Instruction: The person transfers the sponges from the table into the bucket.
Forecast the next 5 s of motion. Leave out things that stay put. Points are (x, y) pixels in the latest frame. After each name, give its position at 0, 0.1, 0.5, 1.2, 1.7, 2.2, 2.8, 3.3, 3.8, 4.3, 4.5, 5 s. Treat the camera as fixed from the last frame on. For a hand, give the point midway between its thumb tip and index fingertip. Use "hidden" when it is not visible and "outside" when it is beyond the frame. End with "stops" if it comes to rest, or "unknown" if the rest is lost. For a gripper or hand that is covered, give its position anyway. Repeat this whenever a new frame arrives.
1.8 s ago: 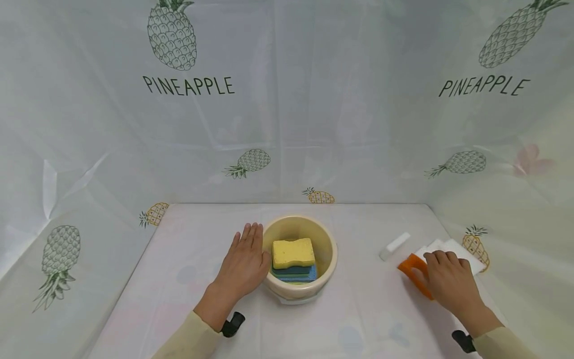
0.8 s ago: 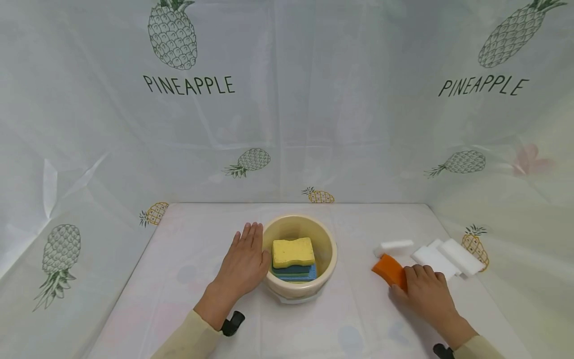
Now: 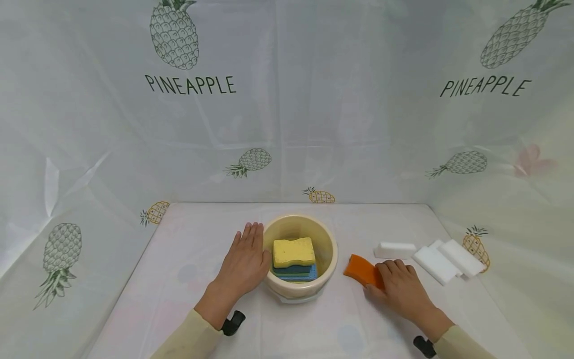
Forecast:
orange sponge: (365, 272) (365, 272) (365, 273) (325, 219) (295, 237) (295, 242) stops
white sponge: (396, 250) (396, 250) (396, 250) (396, 250) (396, 250) (396, 250) (396, 250) (396, 250) (396, 250) (396, 252) (397, 257) (398, 265)
right hand: (377, 282) (378, 283) (379, 282) (341, 227) (305, 240) (301, 246) (324, 233) (384, 231) (404, 249) (409, 259) (409, 262) (408, 268)

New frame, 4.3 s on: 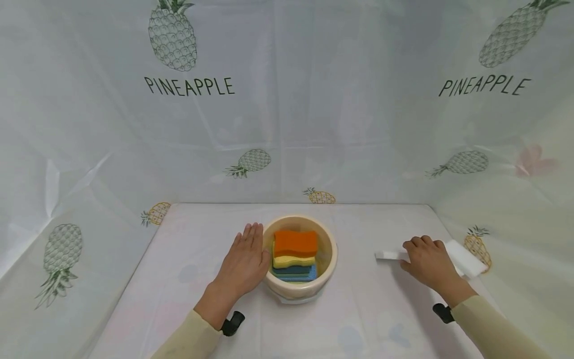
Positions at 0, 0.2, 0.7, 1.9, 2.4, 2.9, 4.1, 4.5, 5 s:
white sponge: (395, 252) (396, 257) (396, 265) (377, 234) (335, 221) (298, 252) (296, 268) stops
right hand: (410, 260) (409, 263) (408, 268) (389, 238) (348, 229) (309, 257) (313, 258) (335, 243) (389, 237)

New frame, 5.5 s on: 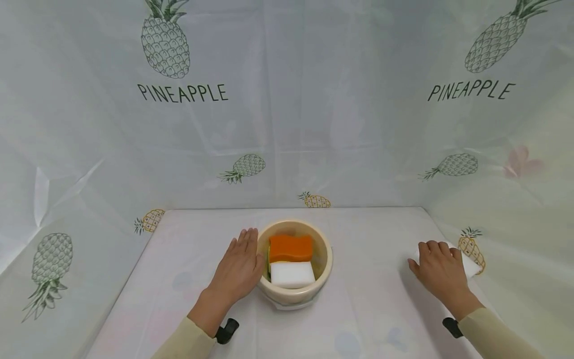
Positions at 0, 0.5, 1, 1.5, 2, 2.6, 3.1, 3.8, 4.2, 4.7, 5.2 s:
white sponge: (430, 265) (428, 264) (428, 264) (422, 265) (411, 258) (387, 250) (369, 238) (326, 223) (298, 255) (290, 266) (290, 271)
right hand: (425, 264) (442, 278) (443, 279) (437, 278) (426, 271) (401, 259) (382, 245) (338, 232) (306, 260) (296, 270) (296, 276)

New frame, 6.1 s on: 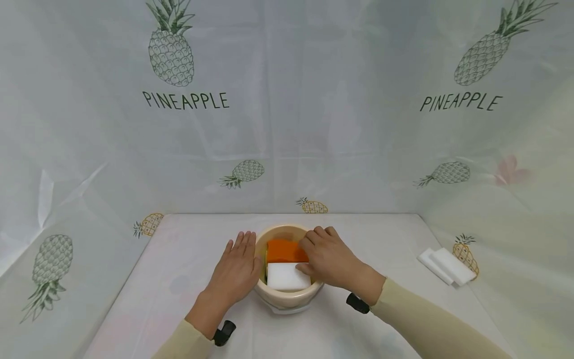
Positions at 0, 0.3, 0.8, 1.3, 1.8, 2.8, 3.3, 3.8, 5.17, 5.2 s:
white sponge: (453, 266) (453, 266) (453, 266) (453, 266) (452, 265) (450, 263) (451, 264) (446, 262) (423, 273) (422, 273)
white sponge: (436, 266) (436, 266) (436, 266) (436, 266) (436, 266) (436, 266) (436, 266) (430, 261) (412, 280) (412, 279)
right hand: (302, 262) (313, 251) (336, 238) (375, 237) (435, 255) (466, 278) (466, 280) (464, 279) (435, 285) (435, 286)

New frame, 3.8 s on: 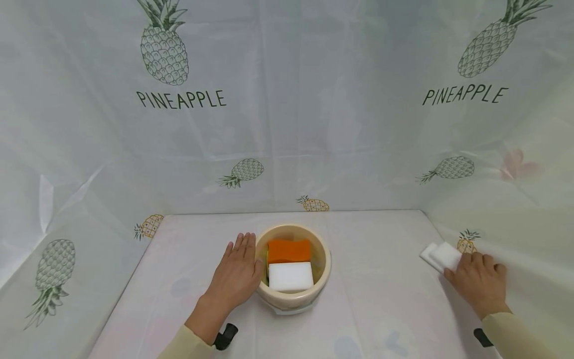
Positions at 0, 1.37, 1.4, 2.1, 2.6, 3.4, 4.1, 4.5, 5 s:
white sponge: (449, 258) (426, 269) (425, 269) (424, 266) (412, 260) (350, 225) (291, 240) (290, 245) (290, 245)
white sponge: (433, 259) (416, 279) (415, 278) (423, 281) stops
right hand: (467, 275) (438, 281) (439, 282) (442, 280) (427, 265) (364, 232) (299, 243) stops

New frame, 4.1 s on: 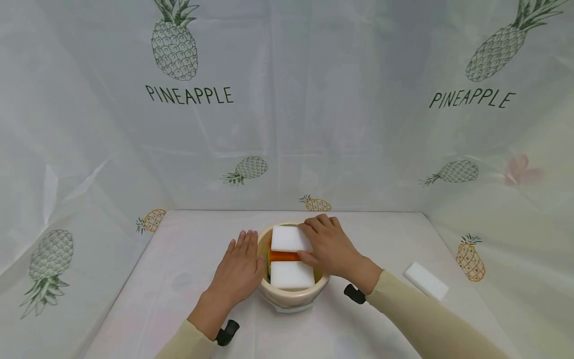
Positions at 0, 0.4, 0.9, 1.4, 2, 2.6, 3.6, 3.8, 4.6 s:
white sponge: (426, 281) (426, 281) (426, 281) (426, 281) (425, 280) (424, 280) (383, 251) (373, 241) (294, 259)
right hand: (301, 242) (298, 246) (300, 244) (341, 239) (414, 264) (441, 292) (396, 257) (387, 247) (307, 264)

